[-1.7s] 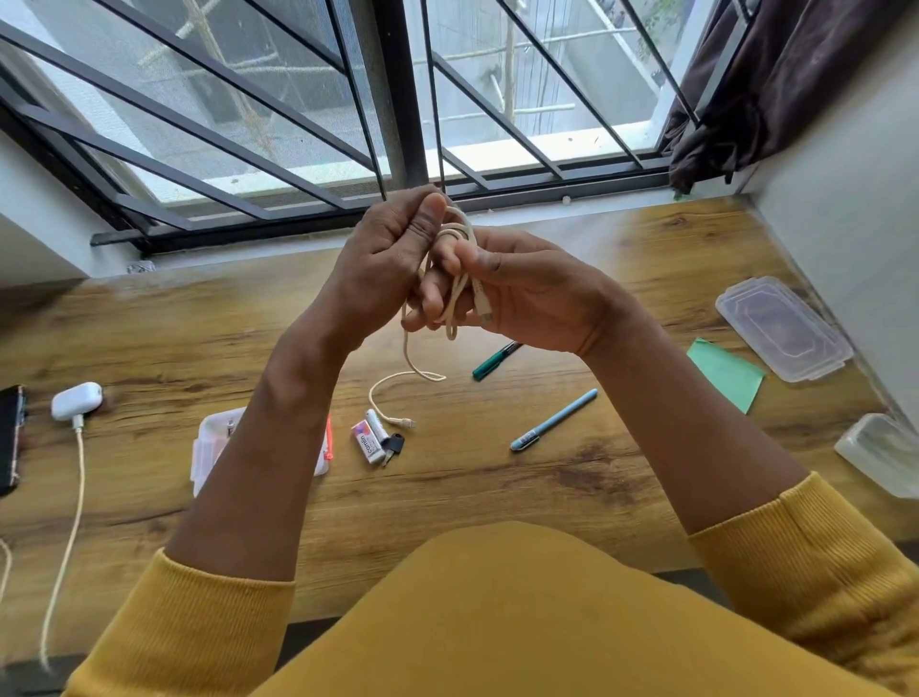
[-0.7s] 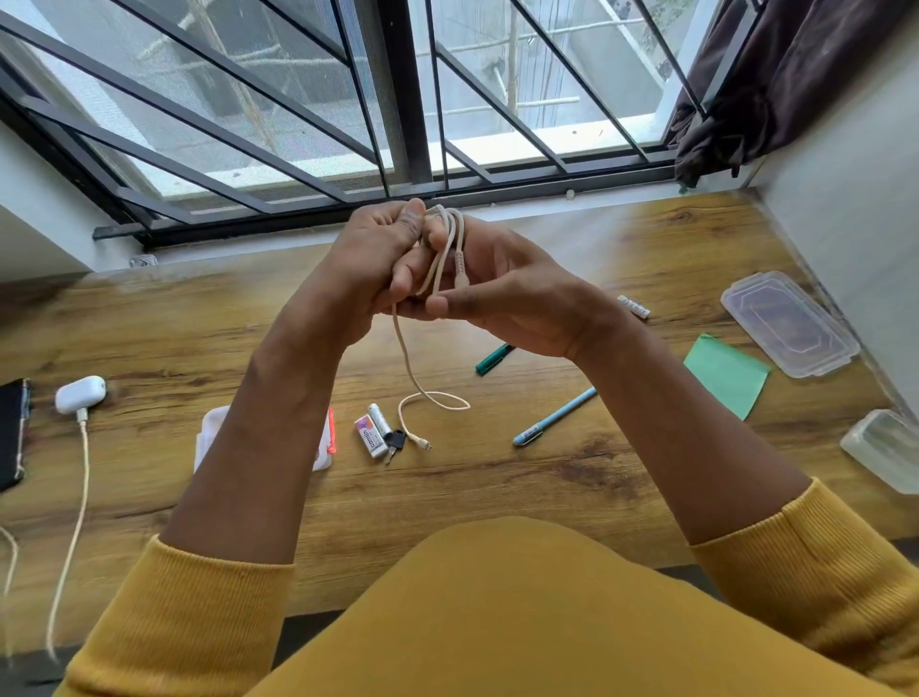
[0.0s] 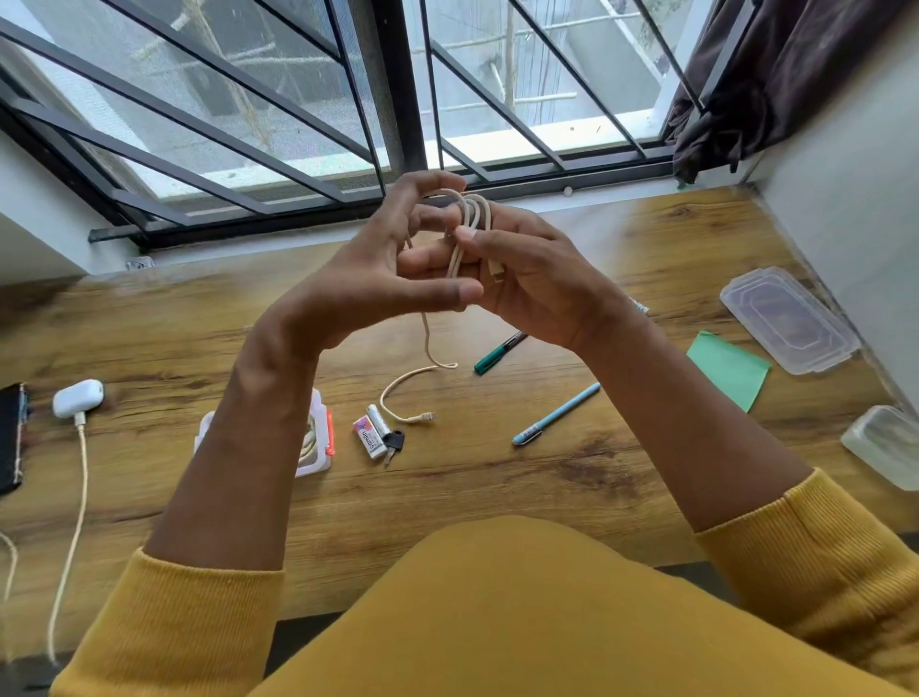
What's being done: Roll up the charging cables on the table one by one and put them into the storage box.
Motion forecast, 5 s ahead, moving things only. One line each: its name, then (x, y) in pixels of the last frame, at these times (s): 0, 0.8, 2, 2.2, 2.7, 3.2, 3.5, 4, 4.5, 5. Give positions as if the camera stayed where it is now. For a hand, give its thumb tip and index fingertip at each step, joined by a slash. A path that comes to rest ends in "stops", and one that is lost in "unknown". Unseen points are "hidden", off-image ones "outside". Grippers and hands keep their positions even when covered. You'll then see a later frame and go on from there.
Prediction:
white charging cable: (465, 230) (461, 245) (482, 253) (486, 240) (508, 220) (496, 226) (464, 271) (447, 281) (479, 254) (483, 275)
left hand: (474, 289)/(462, 201) (481, 253)/(464, 205) (485, 273)/(482, 230) (482, 240)/(459, 196) (478, 280)/(498, 249) (468, 291)/(484, 292) (443, 261)/(458, 267) (440, 249)/(443, 246) (443, 209)/(447, 216) (440, 204)/(443, 212)
right hand: (461, 236)/(425, 223) (469, 206)/(423, 234) (474, 211)/(455, 249) (488, 194)/(465, 231) (509, 168)/(469, 170) (487, 234)/(473, 232) (470, 239)/(465, 286) (468, 251)/(461, 304) (476, 221)/(459, 260) (472, 225)/(445, 244)

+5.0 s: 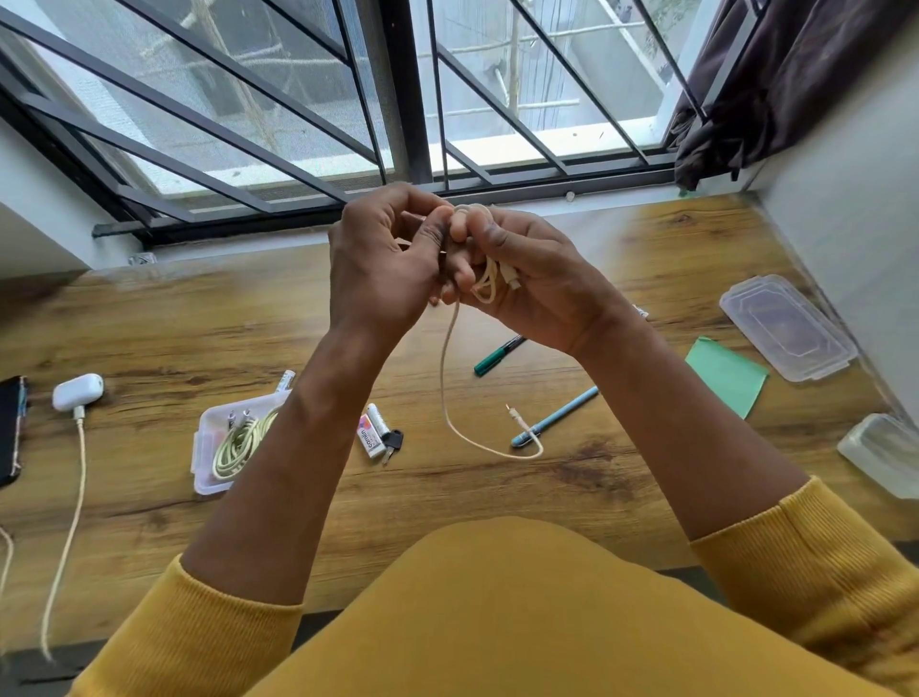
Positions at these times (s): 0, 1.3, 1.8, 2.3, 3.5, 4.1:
white charging cable: (485, 276) (492, 254) (510, 216) (470, 249) (465, 258) (480, 238)
left hand: (444, 205)/(447, 212) (503, 272)/(474, 184) (494, 303)/(501, 284) (476, 317)/(479, 318) (417, 281)/(434, 270) (483, 323)/(486, 313)
right hand: (475, 226)/(449, 243) (480, 212)/(446, 239) (519, 173)/(484, 171) (462, 261)/(465, 286) (473, 235)/(467, 276) (482, 209)/(445, 207)

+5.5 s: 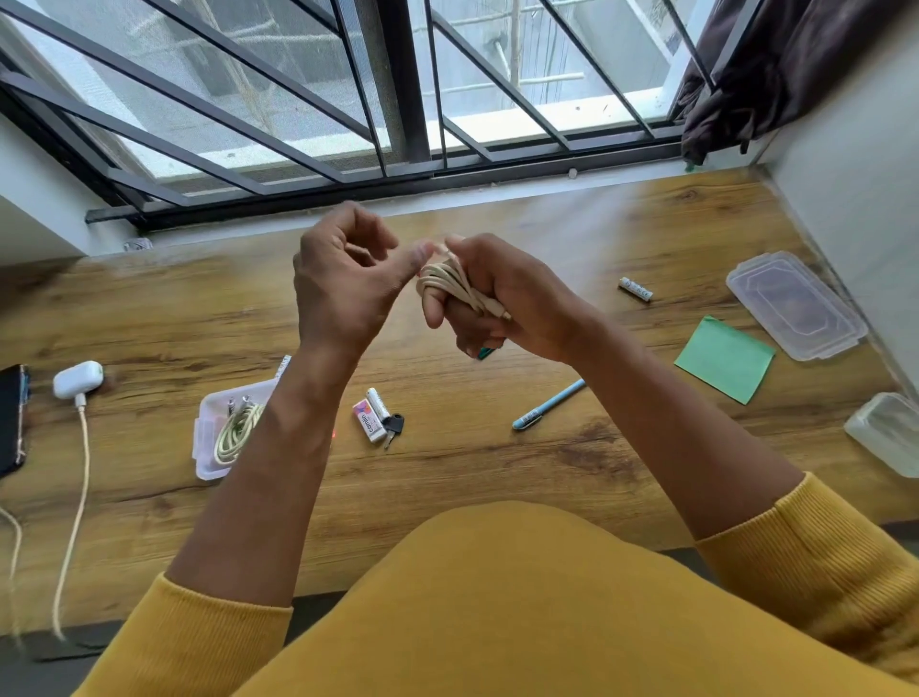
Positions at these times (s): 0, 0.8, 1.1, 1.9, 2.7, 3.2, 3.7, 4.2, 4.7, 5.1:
white charging cable: (452, 279) (435, 265) (440, 272) (453, 271) (428, 307) (424, 299) (421, 286) (427, 291) (438, 267) (436, 283)
left hand: (427, 242)/(396, 247) (396, 218)/(408, 246) (418, 236)/(447, 253) (409, 202)/(433, 261) (432, 242)/(408, 297) (411, 232)/(397, 281) (391, 220)/(406, 272) (392, 229)/(399, 291) (410, 214)/(407, 253) (408, 218)/(408, 263)
right hand: (448, 245)/(433, 326) (441, 238)/(432, 305) (455, 241)/(445, 302) (422, 246)/(428, 277) (469, 249)/(470, 273) (437, 292)/(444, 300) (421, 277)/(428, 275) (417, 279)/(438, 285) (430, 252)/(453, 266) (431, 277)/(441, 289)

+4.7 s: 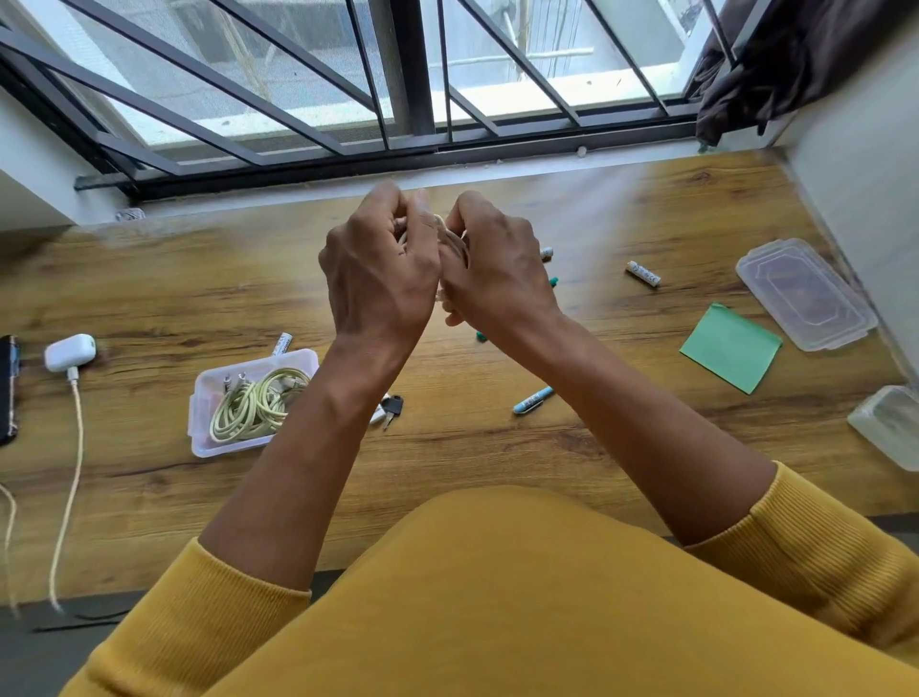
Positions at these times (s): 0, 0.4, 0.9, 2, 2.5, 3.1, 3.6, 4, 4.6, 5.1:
white charging cable: (442, 244) (441, 260) (422, 252) (343, 282) (259, 323) (215, 374) (269, 393) (281, 399) stops
left hand: (415, 186)/(411, 228) (413, 190)/(411, 239) (391, 194)/(423, 227) (329, 275)/(290, 246) (252, 306)/(251, 295) (206, 369)/(213, 373) (252, 382)/(250, 404) (265, 382)/(255, 401) (258, 374)/(245, 389) (261, 375)/(249, 386)
right hand: (434, 227)/(458, 244) (435, 254)/(445, 267) (444, 242)/(438, 255) (356, 270)/(361, 275) (265, 312)/(276, 320) (217, 362)/(233, 360) (260, 372)/(258, 359) (283, 378)/(278, 363) (267, 401)/(279, 363) (265, 401)/(275, 363)

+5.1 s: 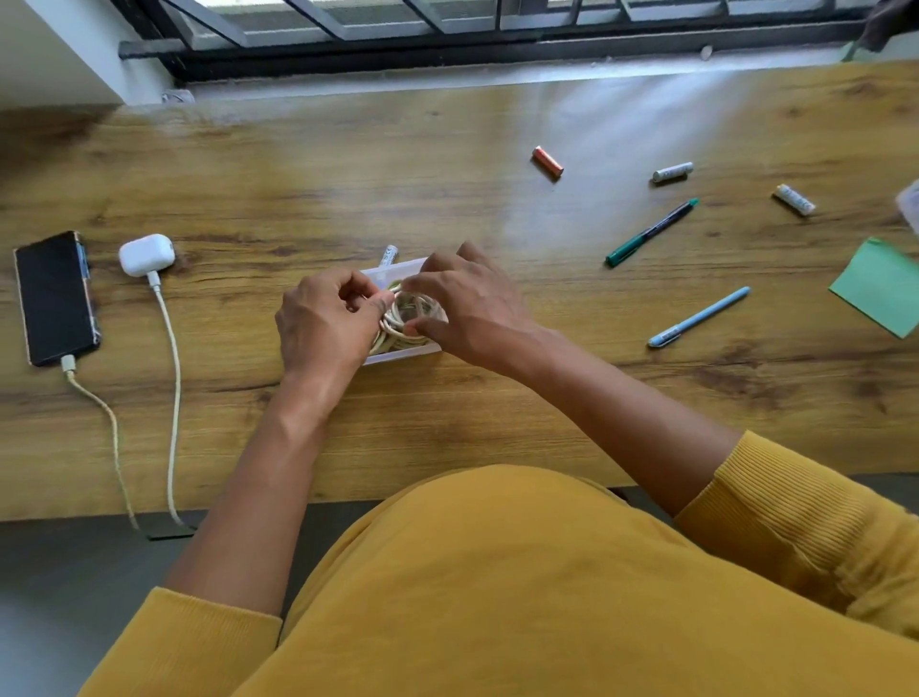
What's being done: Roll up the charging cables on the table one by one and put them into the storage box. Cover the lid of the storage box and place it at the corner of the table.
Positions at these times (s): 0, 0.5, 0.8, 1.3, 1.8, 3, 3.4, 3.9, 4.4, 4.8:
clear plastic lid: (910, 205) (910, 205) (910, 205) (910, 205) outside (713, 161) (575, 208) (427, 277) (380, 310) (383, 313)
left hand: (389, 290)/(375, 301) (466, 228)/(471, 227) (628, 221)/(635, 217) (876, 232)/(879, 228) outside (728, 129)/(729, 108) (551, 187)/(537, 177) (365, 255)/(353, 248) (299, 296)/(290, 287) (307, 298)/(298, 292)
right hand: (398, 319)/(399, 277) (495, 259)/(499, 226) (653, 242)/(651, 219) outside outside (917, 138)/(899, 128) (724, 126)/(709, 129) (500, 249)/(498, 222) (429, 271)/(426, 250) (426, 276)/(432, 247)

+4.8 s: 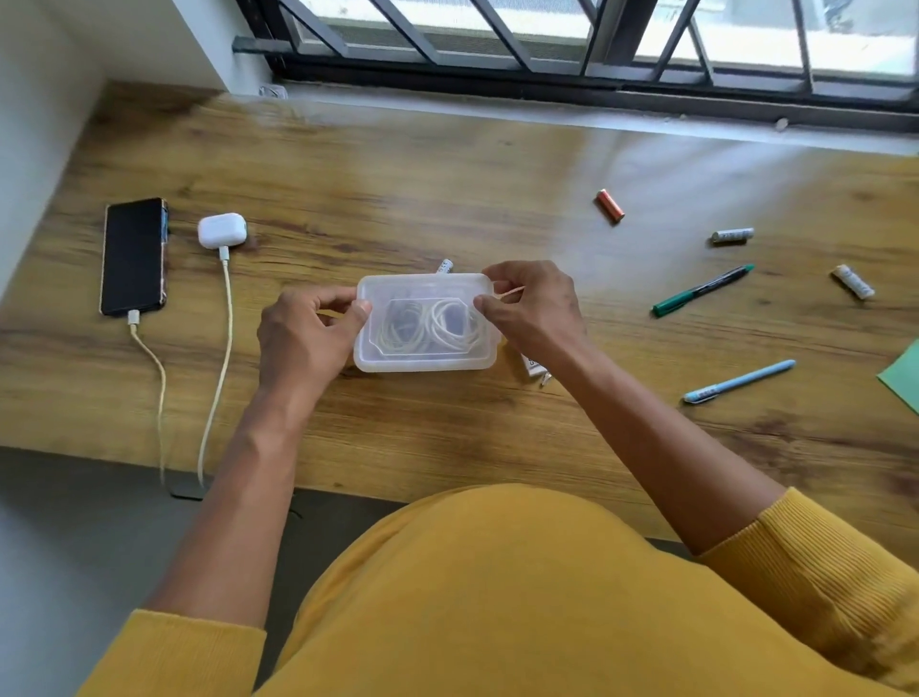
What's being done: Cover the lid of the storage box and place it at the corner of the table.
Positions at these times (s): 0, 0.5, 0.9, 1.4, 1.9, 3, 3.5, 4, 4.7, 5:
white charging cable: (455, 323) (455, 323) (455, 323) (455, 323) (455, 323) (455, 323) (500, 306) (734, 273) outside outside
clear storage box with orange latches: (428, 329) (428, 329) (428, 329) (428, 329) (428, 329) (431, 329) (471, 307) (722, 262) outside outside
clear plastic lid: (427, 322) (431, 324) (432, 322) (432, 322) (431, 320) (431, 320) (469, 297) (706, 253) outside outside
left hand: (364, 297)/(356, 290) (371, 308)/(357, 301) (376, 306)/(368, 301) (375, 307)/(380, 301) (381, 315)/(357, 315) (370, 312)/(361, 311) (405, 292)/(391, 265) (713, 262)/(683, 196) outside outside
right hand: (480, 295)/(489, 269) (482, 301)/(491, 267) (477, 299)/(479, 277) (478, 300)/(482, 281) (475, 304)/(515, 315) (479, 303)/(504, 298) (533, 288)/(544, 285) (772, 273)/(776, 279) outside outside

